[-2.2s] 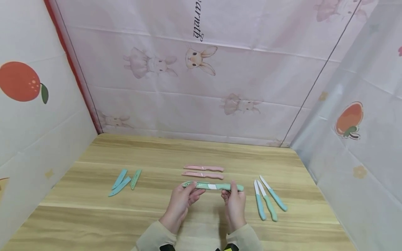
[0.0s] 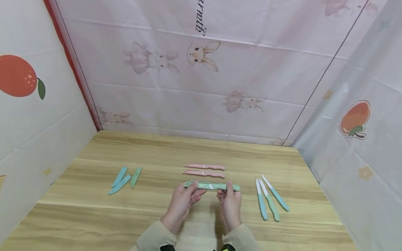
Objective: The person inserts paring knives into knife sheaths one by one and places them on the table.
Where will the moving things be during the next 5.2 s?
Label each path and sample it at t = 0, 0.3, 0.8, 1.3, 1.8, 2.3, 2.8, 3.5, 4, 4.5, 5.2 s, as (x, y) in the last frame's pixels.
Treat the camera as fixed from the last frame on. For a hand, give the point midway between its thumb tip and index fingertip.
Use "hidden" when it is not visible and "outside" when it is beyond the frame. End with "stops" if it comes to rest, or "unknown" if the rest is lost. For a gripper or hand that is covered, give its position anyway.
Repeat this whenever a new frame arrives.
green paring knife: (217, 186) (217, 187) (212, 177) (213, 171) (211, 179) stops
green knife sheath: (197, 185) (197, 185) (194, 177) (194, 170) (193, 178) stops
green knife sheath: (136, 177) (136, 177) (136, 177) (136, 177) (136, 177) (136, 177) (136, 177) (136, 177) (140, 173) (150, 172) (168, 173)
left hand: (196, 182) (196, 182) (184, 174) (180, 169) (183, 181) (184, 186) (179, 182) (133, 175) (139, 176) (153, 169) (167, 170)
right hand: (224, 182) (224, 181) (227, 176) (228, 174) (219, 180) (216, 184) (215, 185) (232, 185) (266, 190) (270, 203) (268, 205)

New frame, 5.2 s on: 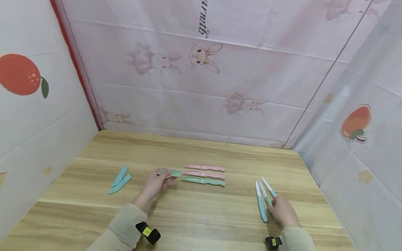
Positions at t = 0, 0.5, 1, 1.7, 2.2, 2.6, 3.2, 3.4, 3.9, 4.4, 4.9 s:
green paring knife: (269, 202) (268, 188) (241, 179) (231, 183) (230, 184) (227, 184) (224, 185) stops
green knife sheath: (169, 173) (176, 177) (186, 181) (192, 183) stops
left hand: (167, 170) (174, 174) (183, 177) (189, 179) stops
right hand: (268, 207) (266, 189) (246, 177) (239, 178) (237, 180) (234, 181) (231, 182) stops

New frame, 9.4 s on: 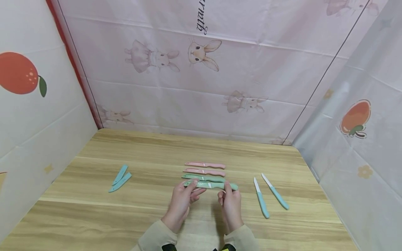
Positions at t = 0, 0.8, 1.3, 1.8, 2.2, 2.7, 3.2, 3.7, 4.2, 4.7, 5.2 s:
green paring knife: (215, 185) (214, 180) (215, 174) (211, 184) stops
green knife sheath: (196, 184) (196, 179) (196, 172) (193, 182) stops
blue knife sheath: (121, 183) (121, 183) (121, 183) (121, 183) (121, 183) (121, 183) (121, 183) (121, 183) (122, 175) (122, 176) (126, 182)
left hand: (194, 178) (187, 176) (182, 172) (183, 185) (181, 187) (182, 188) (177, 185) (124, 180) (119, 179) (117, 178) (124, 186)
right hand: (223, 182) (229, 178) (231, 176) (217, 186) (213, 190) (215, 189) (219, 189) (220, 188) (235, 185) (253, 192) (257, 203)

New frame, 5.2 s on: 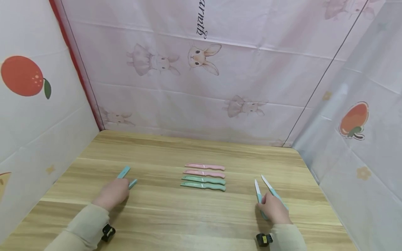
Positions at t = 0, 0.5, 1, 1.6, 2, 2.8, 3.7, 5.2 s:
blue paring knife: (260, 199) (260, 200) (264, 189) (254, 183) (238, 181) (228, 184) (222, 185) (218, 186)
blue knife sheath: (128, 187) (148, 180) (149, 174) (164, 175) (184, 181) (188, 183) stops
left hand: (125, 190) (148, 180) (150, 172) (166, 172) (185, 179) (190, 180) stops
right hand: (258, 205) (259, 206) (262, 188) (260, 179) (246, 177) (235, 178) (229, 179) (224, 181)

